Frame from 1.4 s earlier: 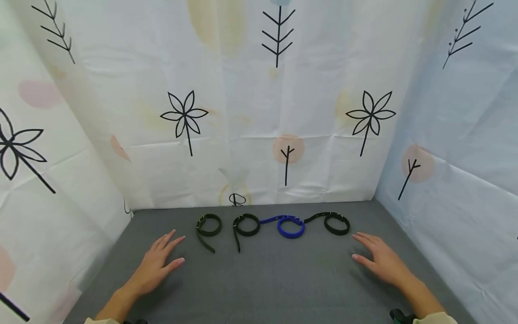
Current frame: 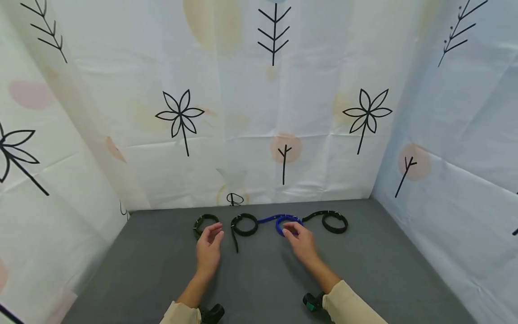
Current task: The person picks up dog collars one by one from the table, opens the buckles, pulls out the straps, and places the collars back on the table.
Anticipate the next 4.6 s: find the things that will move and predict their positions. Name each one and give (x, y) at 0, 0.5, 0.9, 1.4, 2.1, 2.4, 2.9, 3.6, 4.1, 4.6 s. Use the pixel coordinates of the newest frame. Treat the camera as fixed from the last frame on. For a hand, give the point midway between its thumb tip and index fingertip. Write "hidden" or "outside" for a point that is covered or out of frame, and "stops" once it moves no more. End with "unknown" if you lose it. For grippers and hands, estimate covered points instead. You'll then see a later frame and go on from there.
black dog collar: (244, 226) (244, 226) (244, 226) (246, 223) (249, 226) (254, 231) (261, 236) (260, 248) stops
left hand: (220, 229) (230, 224) (230, 222) (235, 222) (238, 227) (244, 229) (251, 231) (259, 244) stops
right hand: (282, 229) (264, 225) (257, 221) (254, 220) (261, 222) (265, 224) (272, 232) (274, 241) (265, 248) (266, 243)

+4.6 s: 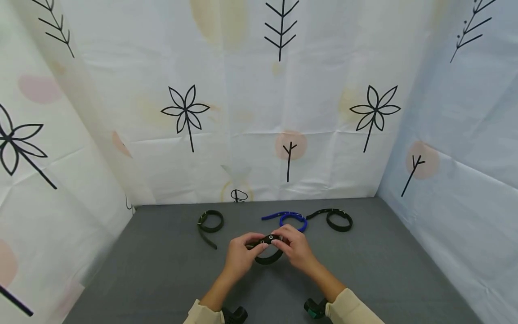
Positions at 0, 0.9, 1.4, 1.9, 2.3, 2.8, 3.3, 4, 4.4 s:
black dog collar: (268, 248) (262, 243) (263, 244) (263, 242) (265, 242) (266, 242) (268, 242) (275, 240) (277, 236)
right hand: (270, 241) (265, 239) (267, 239) (275, 231) (268, 241) (272, 239) (279, 232) (277, 222) (277, 225)

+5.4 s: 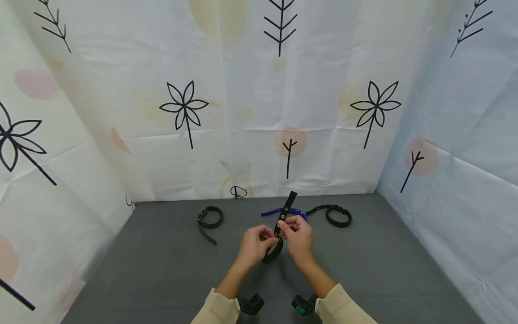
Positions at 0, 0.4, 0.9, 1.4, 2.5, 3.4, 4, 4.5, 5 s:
black dog collar: (278, 236) (280, 236) (275, 238) (270, 241) (268, 245) (273, 254) (274, 257) stops
left hand: (275, 240) (277, 239) (272, 236) (265, 231) (255, 226) (259, 231) (260, 233) (264, 235) (257, 232)
right hand: (281, 224) (284, 221) (279, 223) (274, 237) (284, 247) (280, 243) (280, 245) (276, 242) (282, 243)

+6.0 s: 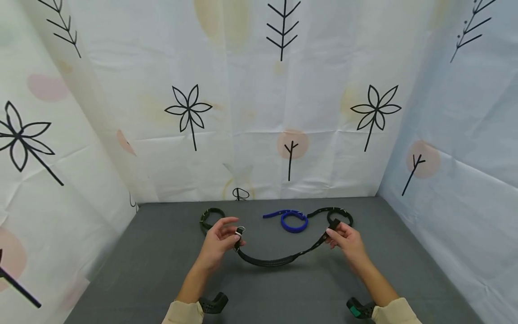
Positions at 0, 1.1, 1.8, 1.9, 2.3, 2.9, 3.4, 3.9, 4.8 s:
black dog collar: (282, 261) (276, 247) (274, 248) (274, 247) stops
left hand: (237, 230) (210, 240) (212, 244) (212, 244) (213, 240) (213, 241) (228, 224) (263, 221) (283, 222)
right hand: (327, 233) (337, 244) (333, 246) (333, 246) (333, 244) (342, 245) (331, 221) (316, 218) (307, 215)

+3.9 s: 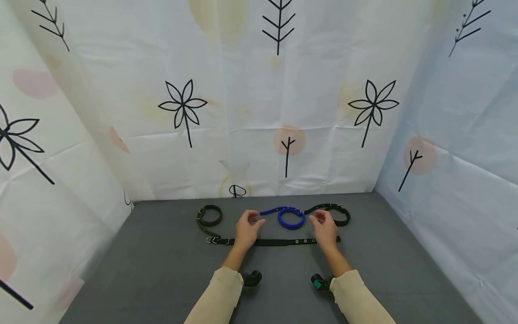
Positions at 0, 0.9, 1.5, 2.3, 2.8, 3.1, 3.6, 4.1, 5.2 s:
blue dog collar: (291, 217) (289, 217) (284, 213) (285, 208) (285, 232) (284, 245) (279, 248) (275, 245) (274, 241)
left hand: (260, 218) (280, 219) (273, 215) (273, 214) (261, 222) (259, 227) (276, 241) (276, 240) (269, 236)
right hand: (313, 215) (305, 212) (301, 209) (296, 202) (292, 225) (289, 236) (281, 241) (278, 241) (280, 232)

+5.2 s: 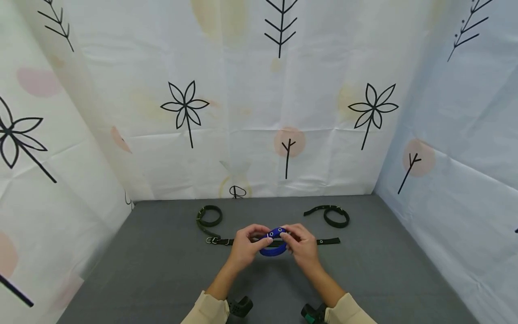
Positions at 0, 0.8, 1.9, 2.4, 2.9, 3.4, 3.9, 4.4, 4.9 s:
blue dog collar: (274, 241) (272, 241) (272, 242) (273, 240) (275, 239) (277, 233) (279, 232) (280, 235) (276, 241)
right hand: (280, 232) (276, 236) (276, 238) (285, 227) (285, 221) (284, 224) (282, 224) (281, 226) (278, 227)

